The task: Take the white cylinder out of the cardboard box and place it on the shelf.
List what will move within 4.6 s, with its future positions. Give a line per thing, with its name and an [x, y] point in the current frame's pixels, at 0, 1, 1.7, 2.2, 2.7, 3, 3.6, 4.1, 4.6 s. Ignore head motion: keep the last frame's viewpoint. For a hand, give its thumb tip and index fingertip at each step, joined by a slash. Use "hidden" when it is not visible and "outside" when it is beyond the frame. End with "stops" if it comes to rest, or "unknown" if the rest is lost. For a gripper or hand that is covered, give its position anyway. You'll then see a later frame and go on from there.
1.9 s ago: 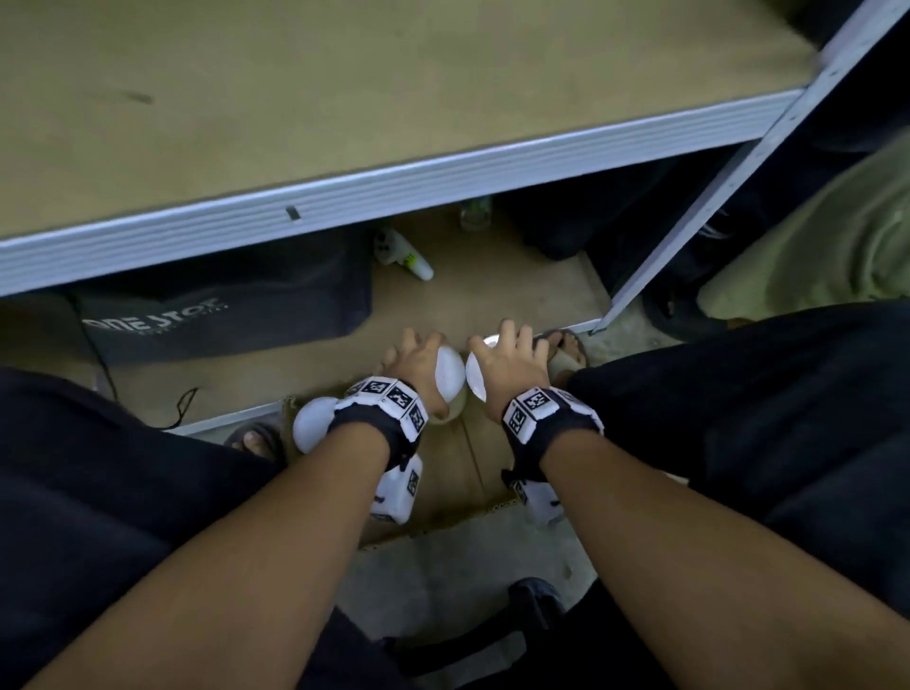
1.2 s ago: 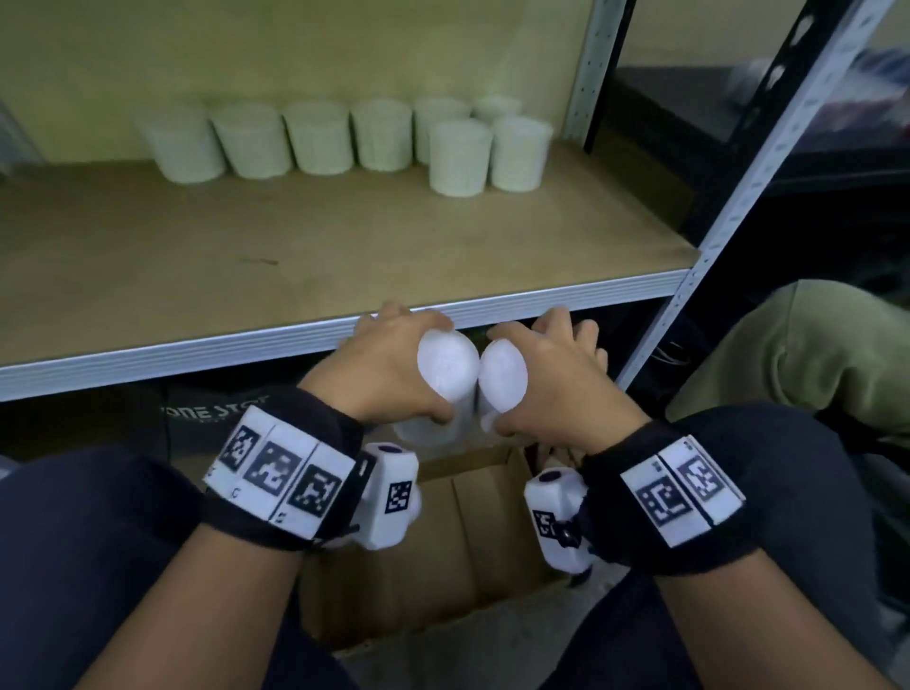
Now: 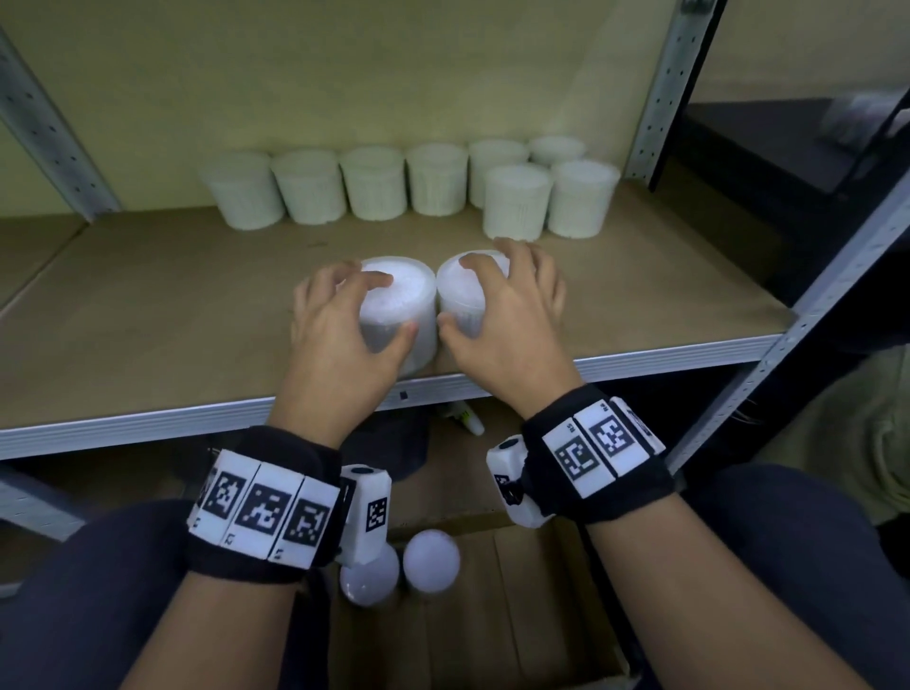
white cylinder tub: [397, 310] [393, 301] [402, 255] [395, 220] [389, 213] [381, 213] stops
white cylinder tub: [468, 296] [474, 293] [455, 248] [448, 217] [441, 209] [449, 210] stops
white cylinder tub: [368, 576] [368, 576] [368, 576] [368, 576] [368, 576] [368, 576] [368, 576] [368, 576] [386, 567]
left hand: [411, 320]/[392, 281] [393, 302]/[395, 296] [387, 237]/[397, 236] [384, 201]/[394, 202] [389, 215]/[381, 187] [378, 268]/[363, 237] [351, 457]/[342, 429] [368, 560]/[365, 518] [387, 566]/[384, 543]
right hand: [445, 317]/[464, 266] [465, 299]/[457, 278] [457, 234]/[450, 222] [449, 204]/[442, 195] [441, 205]/[446, 177] [448, 257]/[452, 237] [407, 429]/[407, 416] [410, 531]/[413, 507] [407, 596]/[405, 551]

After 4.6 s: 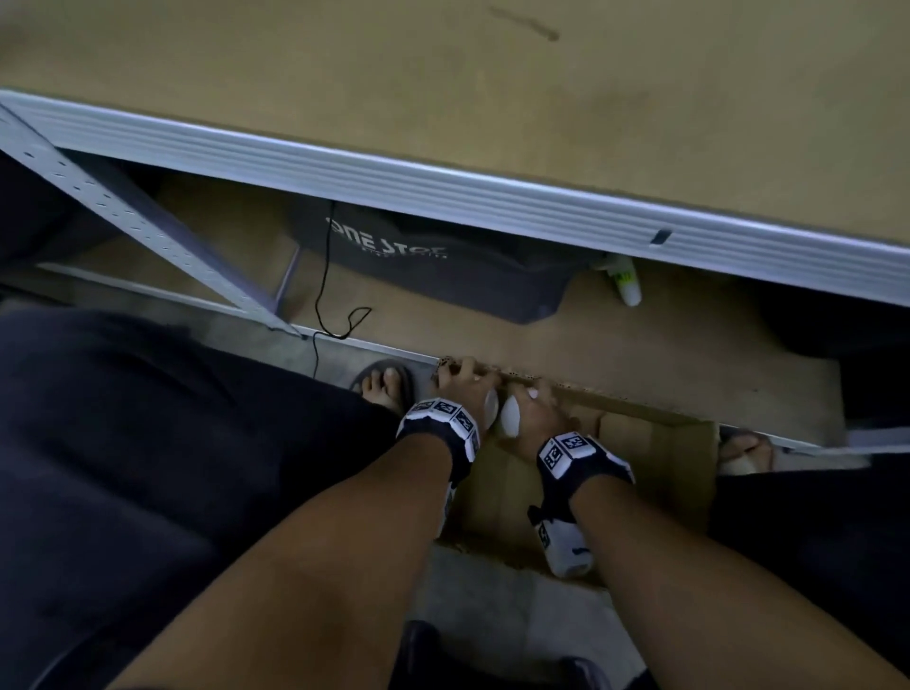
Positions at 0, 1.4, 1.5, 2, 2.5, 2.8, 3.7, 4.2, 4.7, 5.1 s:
white cylinder tub: [486, 410] [552, 383] [571, 375] [633, 161] [585, 40] [595, 33] outside outside outside outside
white cylinder tub: [513, 417] [625, 392] [662, 387] outside [798, 48] [839, 36] outside outside outside outside
left hand: [489, 411]/[489, 386] [557, 457]/[574, 333] [583, 454]/[608, 301] [698, 265]/outside [683, 57]/outside [693, 59]/outside outside outside outside outside
right hand: [501, 446]/[509, 401] [615, 454]/[606, 334] [646, 455]/[643, 309] [827, 312]/outside [734, 86]/outside [905, 25]/outside outside outside outside outside

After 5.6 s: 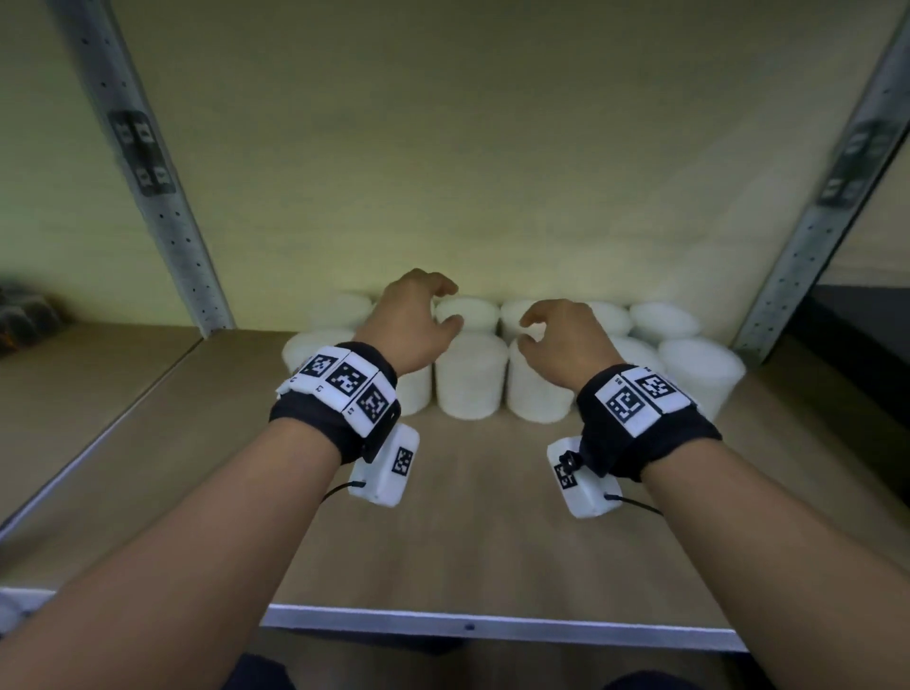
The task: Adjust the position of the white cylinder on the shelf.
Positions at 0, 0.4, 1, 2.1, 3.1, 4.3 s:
white cylinder tub: [636, 357] [636, 357] [625, 385] stops
left hand: [460, 314]/[455, 285] [626, 348]/[608, 316] [652, 362]/[622, 341] stops
right hand: [523, 335]/[522, 323] [697, 343]/[705, 331] [689, 360]/[703, 344] [684, 359]/[706, 341] [682, 360]/[719, 347] [706, 364]/[703, 342]

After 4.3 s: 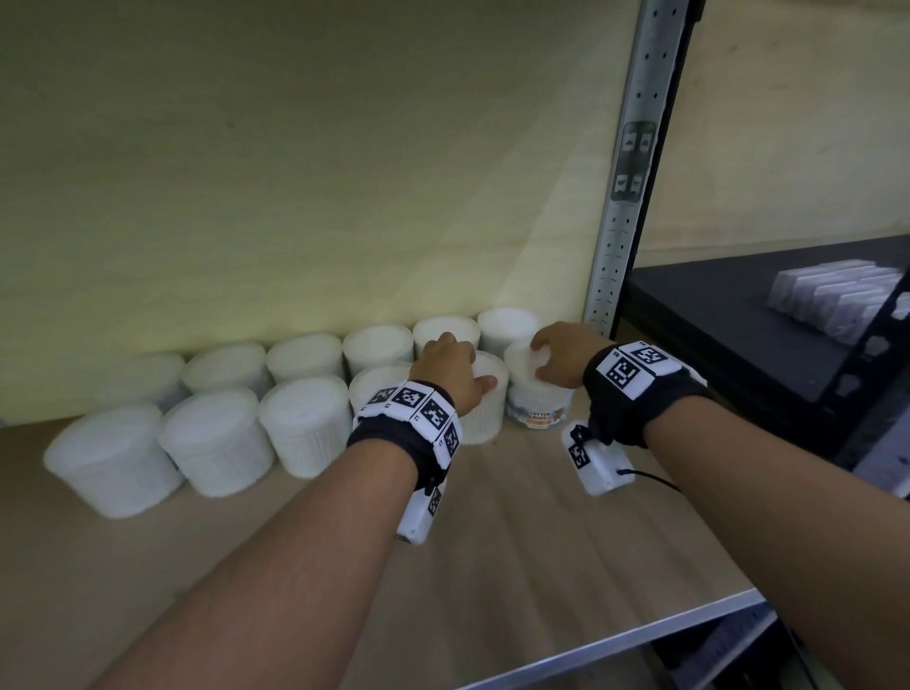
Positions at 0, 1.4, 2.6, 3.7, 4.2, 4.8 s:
left hand: [493, 375]/[467, 355] [478, 382]/[484, 358] [460, 375]/[486, 355] [503, 369]/[467, 350] [494, 381]/[476, 352] [495, 384]/[476, 353]

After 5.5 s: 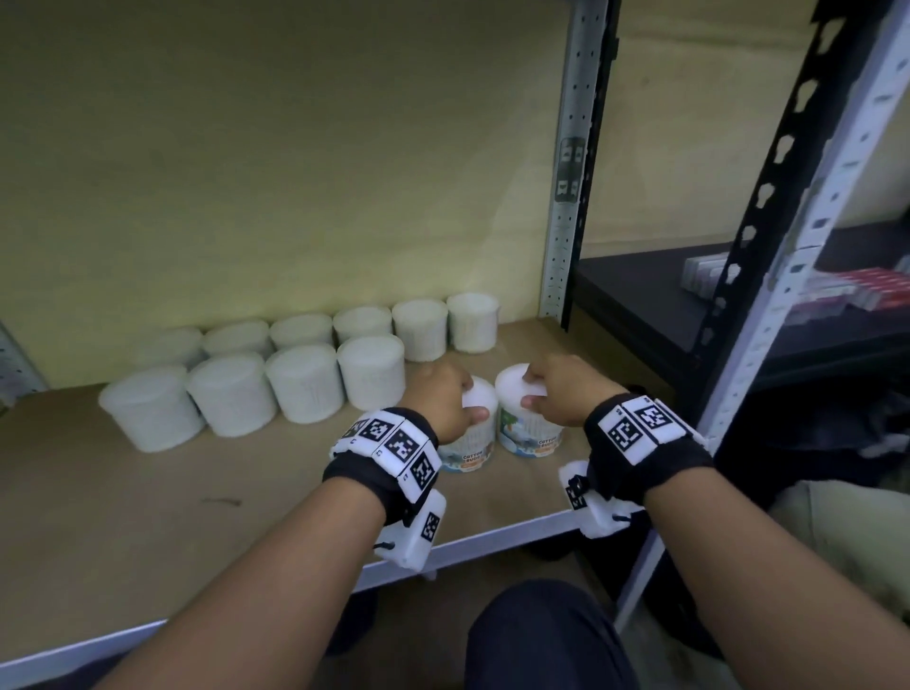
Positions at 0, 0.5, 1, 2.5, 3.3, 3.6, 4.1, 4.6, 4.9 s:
white cylinder tub: [466, 427] [486, 476] [478, 473] [440, 469] stops
white cylinder tub: [529, 413] [554, 448] [558, 447] hidden hidden hidden hidden [576, 401] [576, 401]
left hand: [485, 410]/[465, 380] [514, 451]/[490, 415] [488, 428]/[477, 393] [314, 367]/[304, 350] stops
right hand: [521, 397]/[528, 373] [548, 433]/[552, 402] [535, 410]/[544, 385] [356, 361]/[380, 350] [358, 339]/[372, 322] [347, 355]/[377, 337] [375, 351]/[358, 343] [350, 354]/[381, 330] [368, 356]/[368, 332]

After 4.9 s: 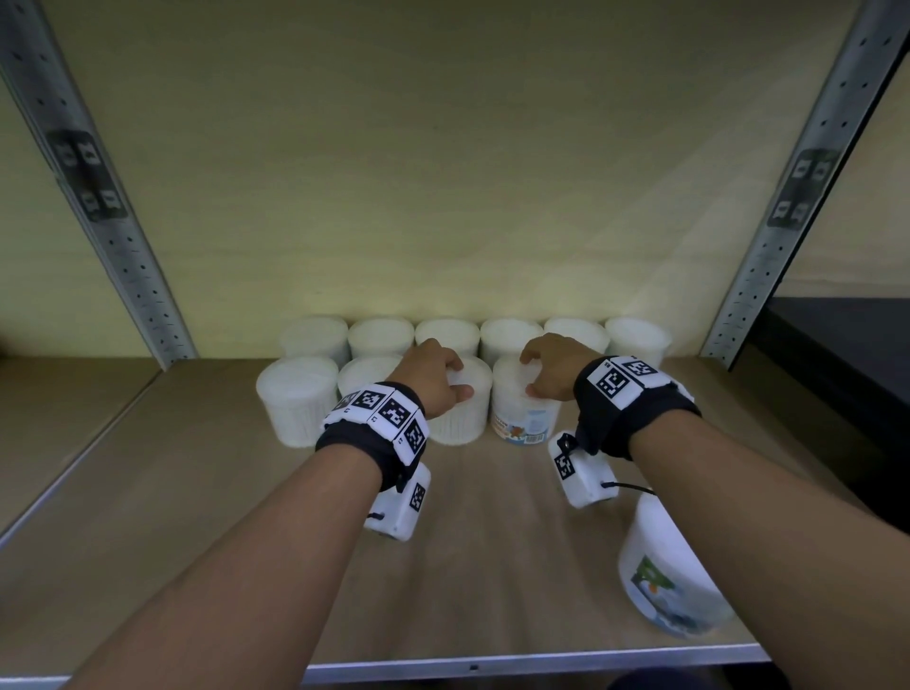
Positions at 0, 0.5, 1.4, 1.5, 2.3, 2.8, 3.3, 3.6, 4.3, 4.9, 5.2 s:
white cylinder tub: [459, 403] [460, 402] [459, 403] [459, 404] [461, 404] [461, 403] [460, 404] [461, 404] [461, 404] [461, 459] [456, 532]
white cylinder tub: [525, 401] [525, 401] [526, 401] [527, 403] [526, 401] [526, 402] [525, 402] [526, 402] [526, 401] [533, 455] [549, 517]
left hand: [470, 387]/[457, 363] [471, 387]/[457, 361] [463, 391]/[462, 363] [453, 391]/[465, 366] [475, 385]/[462, 360] [471, 370]/[459, 355] [460, 386]/[468, 360] [481, 375]/[464, 347] [477, 386]/[465, 360] [480, 437]/[466, 401] [486, 500]/[469, 454]
right hand: [532, 384]/[527, 354] [512, 378]/[538, 355] [536, 379]/[518, 349] [536, 378]/[518, 349] [536, 379]/[520, 350] [537, 376]/[526, 358] [537, 375]/[525, 357] [538, 375]/[526, 361] [538, 378]/[528, 363] [538, 429]/[532, 406] [550, 496]/[537, 439]

